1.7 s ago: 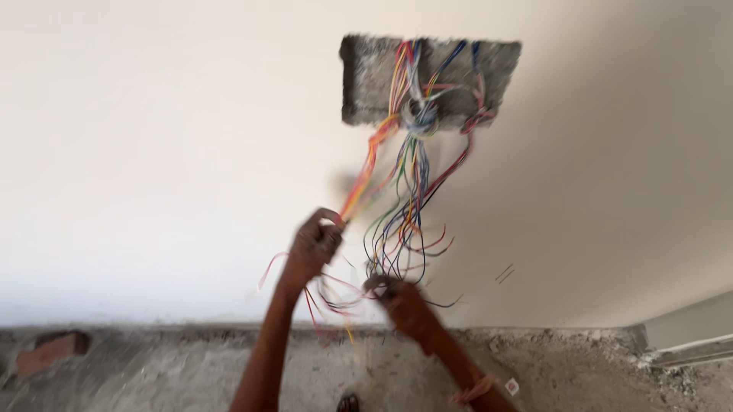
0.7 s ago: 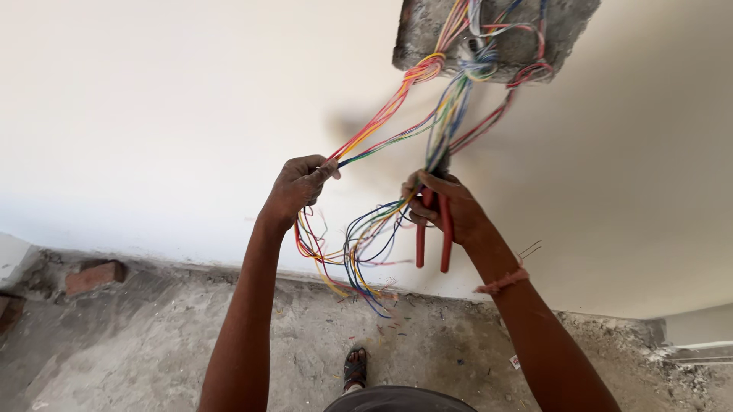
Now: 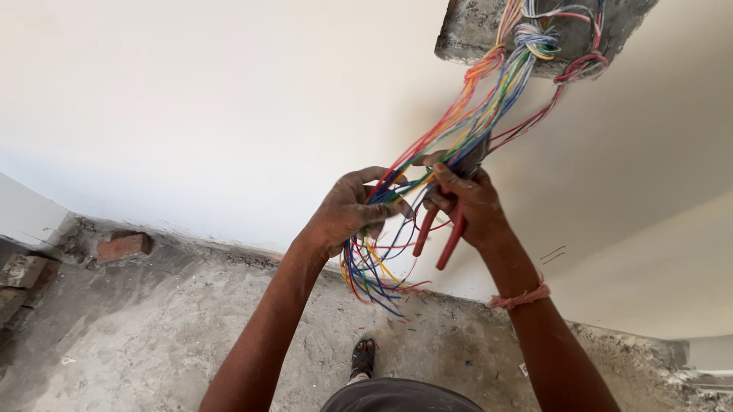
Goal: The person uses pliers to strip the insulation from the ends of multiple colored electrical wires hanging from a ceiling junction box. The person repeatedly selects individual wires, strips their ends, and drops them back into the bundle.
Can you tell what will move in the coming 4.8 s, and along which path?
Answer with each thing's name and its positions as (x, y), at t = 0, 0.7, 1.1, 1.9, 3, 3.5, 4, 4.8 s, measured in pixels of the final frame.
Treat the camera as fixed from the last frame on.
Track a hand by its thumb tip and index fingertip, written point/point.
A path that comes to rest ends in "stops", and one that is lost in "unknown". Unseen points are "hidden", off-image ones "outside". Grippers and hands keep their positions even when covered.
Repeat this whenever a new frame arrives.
red-handled pliers: (455, 192) (452, 211) (456, 215) (462, 222) (518, 217) (480, 224) (435, 239) (440, 198)
bundle of multicolored electrical wires: (441, 154) (442, 163) (444, 165) (458, 161) (451, 145) (450, 154) (455, 153) (468, 155)
left hand: (401, 209)/(404, 182) (390, 202)/(391, 199) (382, 193)/(385, 193) (408, 196)/(406, 199) (339, 177)/(360, 175) (350, 205)/(361, 189) (352, 202)/(350, 190) (405, 206)/(401, 212)
right hand: (440, 164)/(429, 170) (428, 191)/(428, 194) (429, 194)/(429, 199) (437, 202)/(438, 211) (507, 196)/(510, 186) (474, 239)/(463, 212) (416, 243)/(413, 246) (431, 213)/(428, 211)

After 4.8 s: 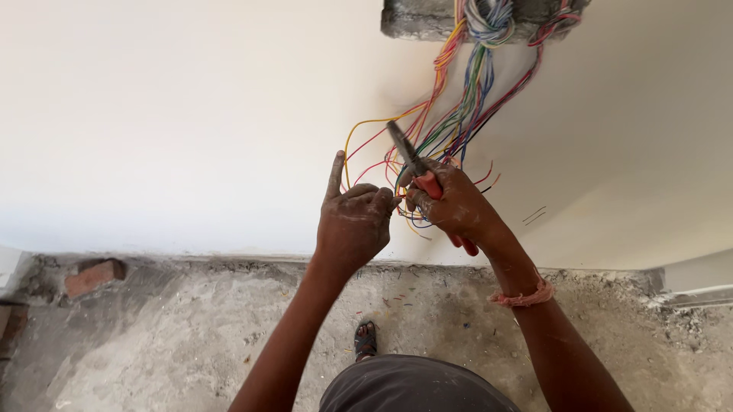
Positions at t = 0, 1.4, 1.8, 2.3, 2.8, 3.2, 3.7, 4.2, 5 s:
red-handled pliers: (426, 180) (420, 229) (423, 200) (420, 204) (430, 209) (423, 218) (419, 226) (415, 233) (426, 225)
bundle of multicolored electrical wires: (449, 132) (447, 127) (450, 118) (452, 115) (452, 114) (450, 117) (445, 121) (444, 118) (437, 125)
left hand: (393, 196)/(389, 202) (379, 161)/(362, 171) (387, 169)/(373, 177) (387, 177)/(374, 183) (382, 168)/(383, 177) (376, 158)/(378, 168) (363, 155)/(366, 167) (374, 166)/(380, 187) (406, 198)/(405, 211)
right hand: (419, 197)/(415, 195) (411, 259)/(401, 238) (413, 227)/(405, 210) (414, 236)/(405, 217) (422, 238)/(417, 228) (417, 249)/(409, 232) (420, 256)/(401, 229) (418, 260)/(400, 232) (415, 249)/(411, 234)

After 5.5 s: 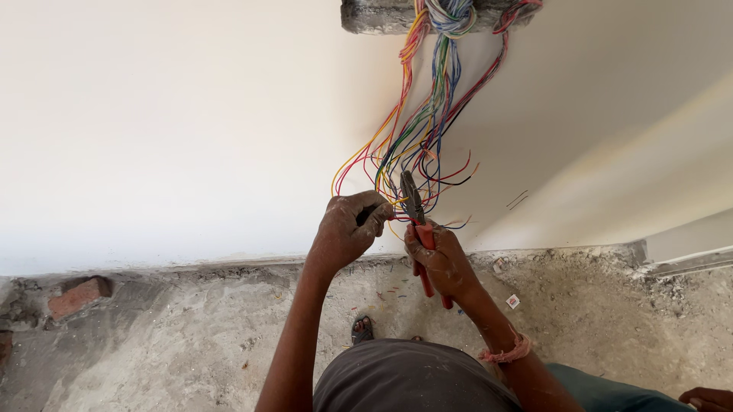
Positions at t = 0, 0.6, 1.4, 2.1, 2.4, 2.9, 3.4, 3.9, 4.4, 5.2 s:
red-handled pliers: (421, 230) (416, 234) (439, 226) (439, 223) (431, 225) (428, 227) (425, 228) (428, 226) (434, 227) (438, 222)
bundle of multicolored electrical wires: (416, 132) (413, 130) (427, 125) (430, 124) (432, 126) (434, 121) (424, 122) (424, 125) stops
left hand: (388, 206)/(389, 216) (365, 182)/(370, 196) (341, 195)/(354, 184) (365, 210)/(367, 211) (377, 179)/(380, 174) (395, 172)/(395, 176) (397, 180)/(391, 171) (406, 194)/(402, 187) (410, 195)/(408, 198) (378, 211)/(378, 203)
right hand: (407, 234)/(407, 243) (403, 238)/(405, 251) (429, 234)/(427, 241) (428, 231)/(426, 241) (421, 232)/(419, 238) (415, 234)/(411, 234) (417, 240)/(416, 242) (417, 237)/(420, 237) (425, 253)/(425, 242) (433, 251)/(417, 228)

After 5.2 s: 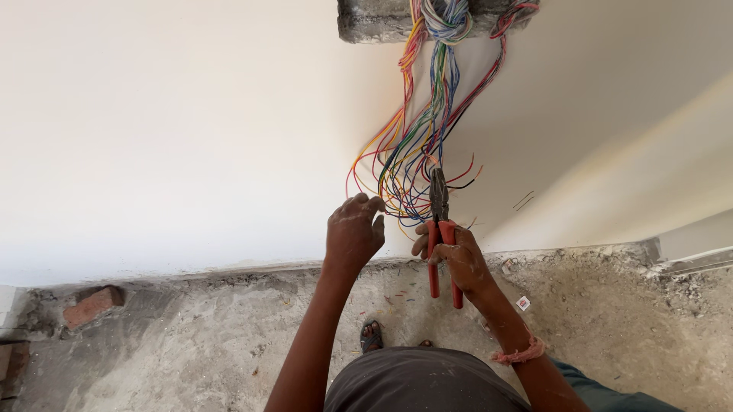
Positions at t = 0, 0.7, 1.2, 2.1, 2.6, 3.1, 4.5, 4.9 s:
left hand: (380, 217)/(380, 209) (391, 176)/(399, 176) (410, 172)/(405, 173) (403, 203)/(425, 181) (418, 195)/(420, 194) (411, 188)/(414, 189) (402, 208)/(404, 187) (422, 219)/(416, 212)
right hand: (437, 258)/(421, 234) (440, 256)/(427, 237) (431, 264)/(418, 246) (427, 263)/(421, 243) (435, 259)/(434, 247) (436, 259)/(435, 243) (433, 257)/(429, 201) (432, 253)/(428, 220)

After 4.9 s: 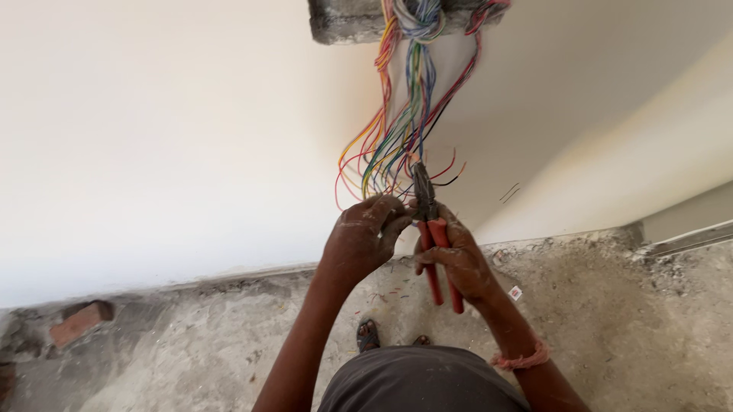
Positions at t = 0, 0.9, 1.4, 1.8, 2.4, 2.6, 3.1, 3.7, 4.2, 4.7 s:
red-handled pliers: (432, 228) (412, 246) (427, 241) (419, 240) (415, 248) (420, 242) (429, 237) (430, 240) (465, 226) (462, 233)
left hand: (407, 220)/(400, 213) (348, 178)/(347, 190) (328, 175)/(345, 188) (375, 198)/(380, 212) (365, 194)/(371, 209) (372, 200)/(375, 216) (391, 207)/(389, 218) (389, 216)/(393, 216) (366, 213)/(366, 211) (400, 205)/(403, 203)
right hand: (420, 253)/(414, 220) (401, 250)/(393, 244) (419, 247)/(411, 233) (405, 247)/(404, 236) (401, 256)/(401, 236) (406, 246)/(405, 234) (410, 239)/(409, 237) (410, 236)/(411, 239) (447, 223)/(443, 211) (444, 239)/(441, 216)

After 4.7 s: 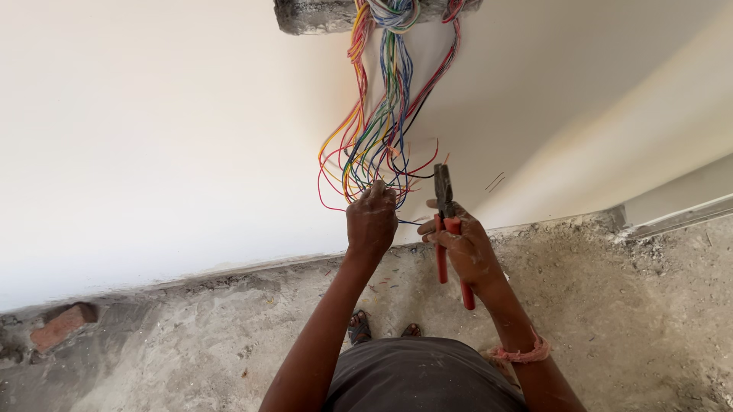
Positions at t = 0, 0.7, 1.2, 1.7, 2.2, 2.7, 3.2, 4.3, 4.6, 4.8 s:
red-handled pliers: (449, 224) (433, 232) (436, 229) (454, 226) (468, 228) (467, 232) (464, 238) (435, 245) (436, 245) (449, 238)
left hand: (386, 199)/(390, 196) (396, 211)/(409, 197) (398, 212)/(410, 196) (379, 198)/(381, 197) (384, 226)/(379, 211) (370, 204)/(368, 182) (369, 217)/(368, 214) (402, 222)/(400, 216) (397, 223)/(396, 219) (363, 202)/(365, 202)
right hand: (431, 231)/(428, 208) (418, 244)/(415, 219) (415, 224)/(418, 231) (438, 218)/(429, 223) (455, 217)/(449, 213) (455, 222)/(447, 218) (447, 228)/(442, 224) (416, 240)/(417, 250) (411, 239)/(417, 253) (428, 228)/(426, 246)

